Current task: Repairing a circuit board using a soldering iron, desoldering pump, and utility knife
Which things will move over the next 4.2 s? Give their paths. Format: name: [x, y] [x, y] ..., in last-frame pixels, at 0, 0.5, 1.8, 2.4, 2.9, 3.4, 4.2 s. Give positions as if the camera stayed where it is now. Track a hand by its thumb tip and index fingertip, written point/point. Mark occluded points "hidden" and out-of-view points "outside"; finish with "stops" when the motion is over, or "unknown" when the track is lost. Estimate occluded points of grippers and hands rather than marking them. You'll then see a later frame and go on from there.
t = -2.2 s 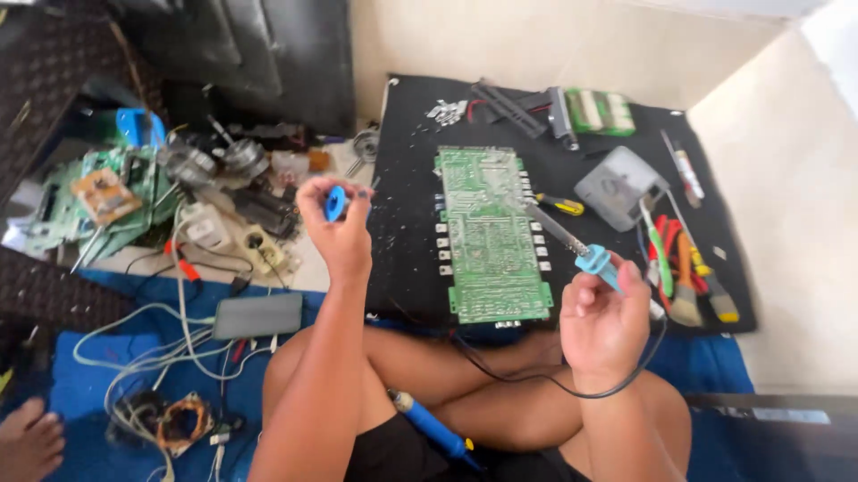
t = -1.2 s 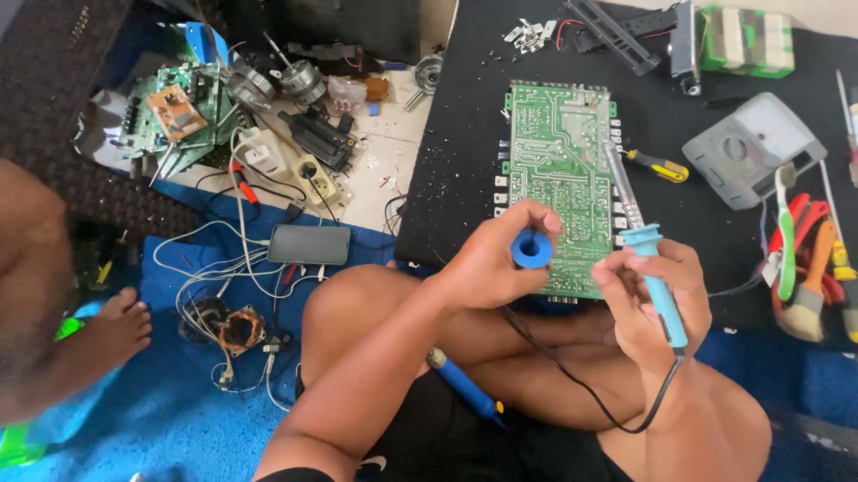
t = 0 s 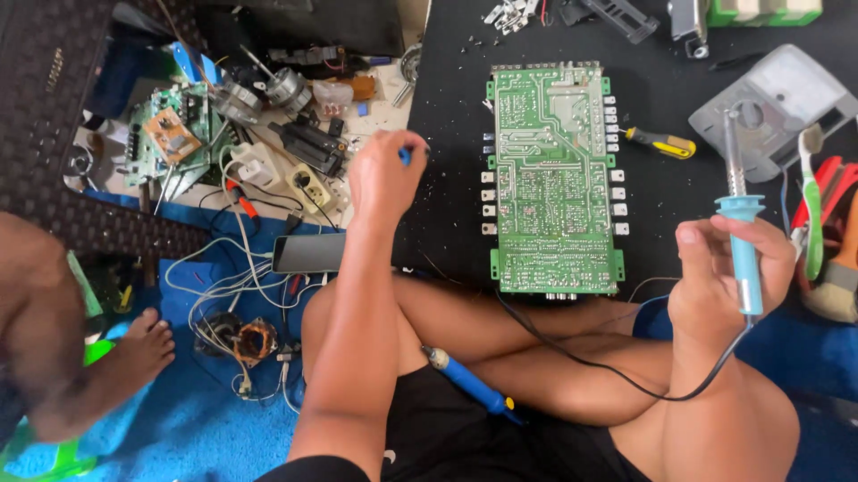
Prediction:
light blue soldering iron: [739, 210] [738, 213] [746, 211] [615, 279] [618, 267] [701, 271] [697, 272]
blue solder wire spool: [405, 157] [438, 177] [459, 112] [514, 275] [485, 253] [436, 200] [445, 201]
left hand: [418, 154]/[420, 153] [445, 182]/[446, 175] [475, 66]/[475, 64] [544, 307]/[543, 253] [491, 274]/[508, 235] [462, 207]/[453, 178] [467, 216]/[461, 180]
right hand: [688, 235]/[737, 231] [686, 235]/[733, 231] [686, 240]/[737, 230] [556, 315]/[605, 295] [575, 292]/[618, 292] [737, 310]/[724, 272] [721, 295]/[700, 297]

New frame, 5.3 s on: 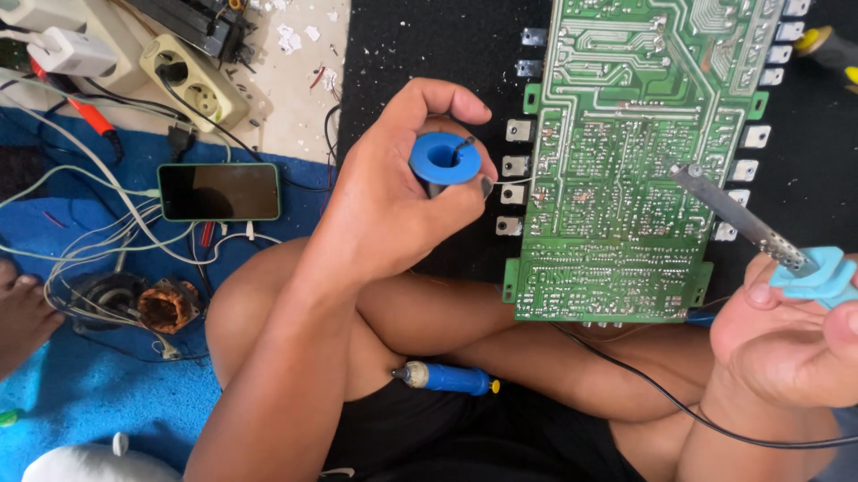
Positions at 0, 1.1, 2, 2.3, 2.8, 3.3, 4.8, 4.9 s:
light blue soldering iron: [812, 273] [819, 269] [857, 251] outside outside outside outside outside
blue solder wire spool: [445, 159] [435, 148] [442, 153] [461, 164] [461, 187] [431, 181] [417, 122] [418, 119]
large green circuit board: [631, 145] [631, 145] [631, 145] [642, 142] [636, 154] [602, 135] [589, 150] [589, 150]
left hand: [471, 192]/[475, 115] [469, 171]/[460, 103] [470, 179]/[468, 107] [493, 184]/[495, 115] [494, 187]/[490, 127] [465, 175]/[448, 122] [453, 87]/[406, 49] [454, 85]/[404, 46]
right hand: [851, 316]/[809, 288] outside outside outside outside outside outside outside

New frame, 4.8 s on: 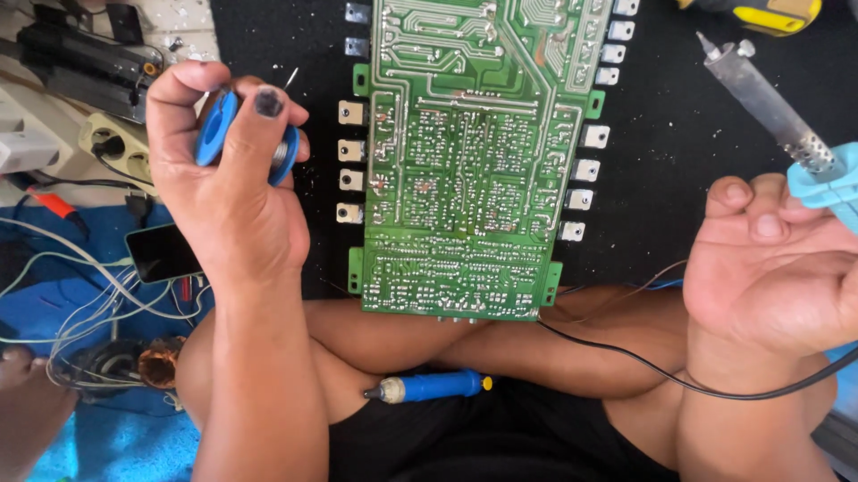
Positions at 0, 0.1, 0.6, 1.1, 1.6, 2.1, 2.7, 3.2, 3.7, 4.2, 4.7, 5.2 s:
light blue soldering iron: [824, 177] [827, 177] [820, 175] [821, 176] [822, 174] [813, 175] [806, 174] [812, 172] [839, 191] [742, 380] [696, 312] [806, 188]
blue solder wire spool: [245, 139] [245, 136] [229, 140] [226, 141] [225, 139] [218, 137] [219, 137] [221, 132] [187, 155] [464, 376] [533, 330] [477, 128]
left hand: [268, 101]/[212, 75] [271, 99]/[208, 73] [258, 99]/[180, 84] [254, 104]/[173, 86] [242, 96]/[169, 86] [220, 97]/[168, 76] [230, 107]/[175, 77] [232, 94]/[179, 78] [205, 112]/[146, 86] [515, 370]/[493, 362] [572, 341]/[562, 292] [507, 151]/[497, 84]
right hand: outside/[815, 212] outside/[817, 210] outside/[818, 204] outside/[823, 202] outside/[849, 177] outside/[854, 183] outside/[853, 178] outside/[856, 179] outside/[845, 217] [648, 442]/[725, 418] [628, 327]/[677, 342] [847, 251]/outside

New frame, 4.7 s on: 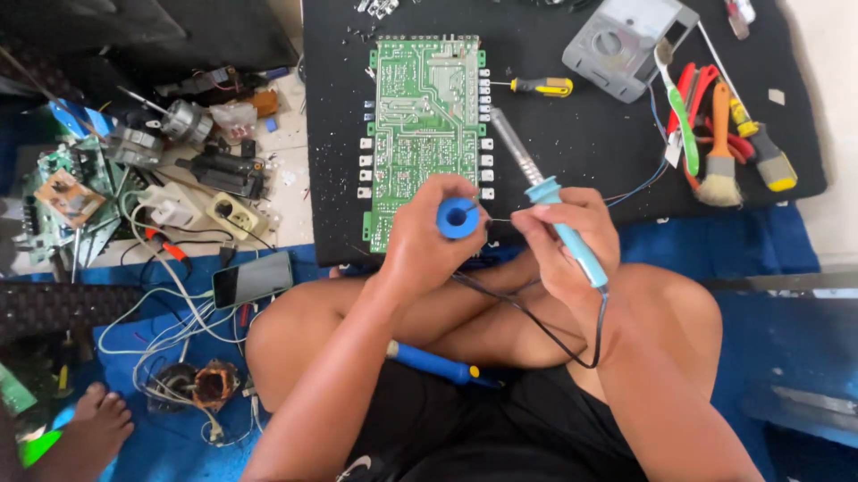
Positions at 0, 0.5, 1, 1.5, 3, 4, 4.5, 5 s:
light blue soldering iron: [544, 194] [598, 135] [587, 149] [586, 152] [567, 159] [564, 156] [565, 156] [604, 136]
blue solder wire spool: [457, 218] [410, 103] [403, 85] [405, 86] [410, 93] [414, 92] [416, 95] [269, 89]
left hand: [481, 224]/[468, 191] [437, 135]/[424, 99] [436, 132]/[422, 99] [437, 133]/[425, 97] [438, 137]/[431, 103] [441, 133]/[432, 104] [444, 135]/[434, 103] [294, 111]/[263, 68]
right hand: [517, 218]/[538, 212] [624, 158]/[632, 124] [609, 149]/[611, 139] [609, 151]/[611, 143] [588, 159]/[592, 150] [584, 158]/[589, 148] [586, 158]/[592, 147] [631, 138]/[631, 132]

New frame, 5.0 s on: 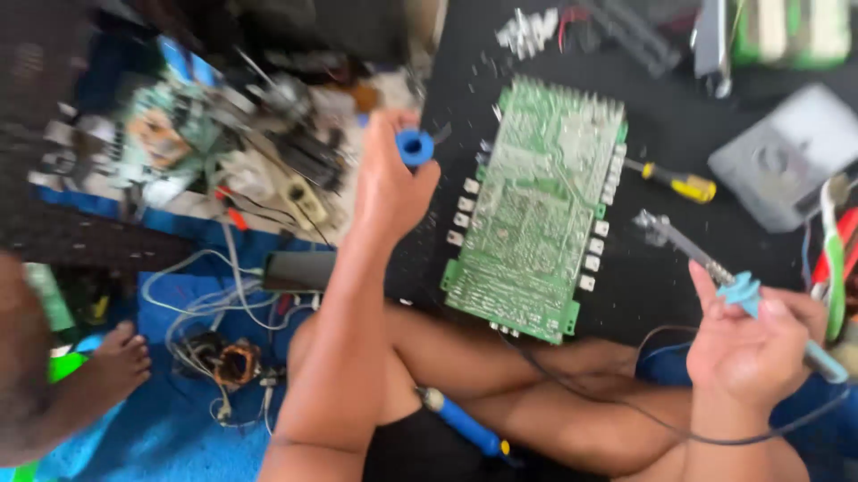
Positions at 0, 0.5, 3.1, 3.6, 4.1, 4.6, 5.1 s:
light blue soldering iron: [740, 292] [765, 319] hidden hidden outside outside [732, 345]
blue solder wire spool: [414, 147] [419, 207] [385, 270] stops
blue and yellow desoldering pump: [465, 423] [465, 423] outside outside outside outside [503, 195]
left hand: [421, 166]/[409, 119] [426, 234]/[412, 185] outside [16, 350]/[30, 329] outside outside [526, 225]/[547, 182]
right hand: [774, 307]/[775, 301] [789, 346]/[806, 337] unknown

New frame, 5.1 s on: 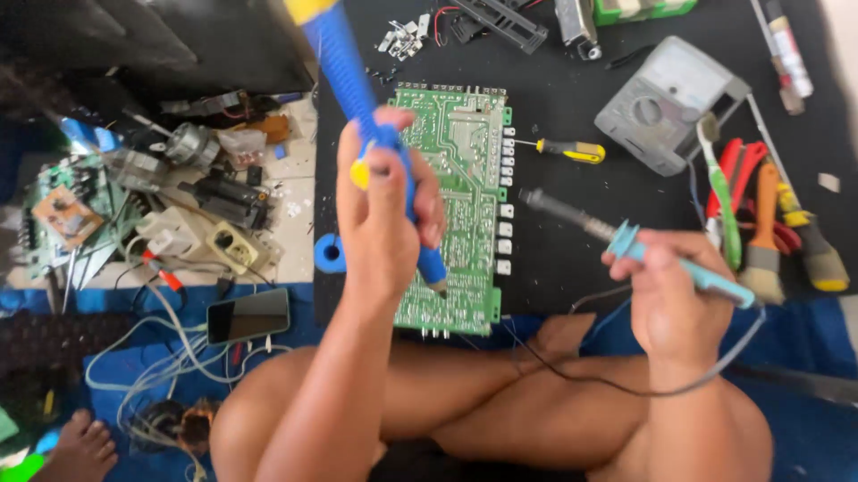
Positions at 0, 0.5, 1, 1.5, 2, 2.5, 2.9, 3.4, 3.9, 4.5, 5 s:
light blue soldering iron: [626, 242] [609, 236] [594, 244] [589, 247] [582, 252] stops
blue and yellow desoldering pump: [375, 141] [375, 128] [387, 150] [393, 156] [400, 164] [404, 167] [407, 168] [397, 166] [407, 171] [394, 167] [395, 167]
left hand: [388, 153]/[410, 124] [383, 147]/[380, 103] [402, 162]/[391, 118] [405, 167]/[398, 122] [417, 178]/[408, 128] [422, 183]/[412, 132] [428, 185]/[415, 134] [417, 181]/[407, 133] [429, 187]/[417, 139] [412, 181]/[401, 137] [417, 180]/[401, 140]
right hand: [663, 257]/[661, 246] [633, 240]/[629, 231] [617, 244]/[621, 240] [610, 247]/[615, 242] [605, 252]/[608, 248] [601, 253]/[606, 250] stops

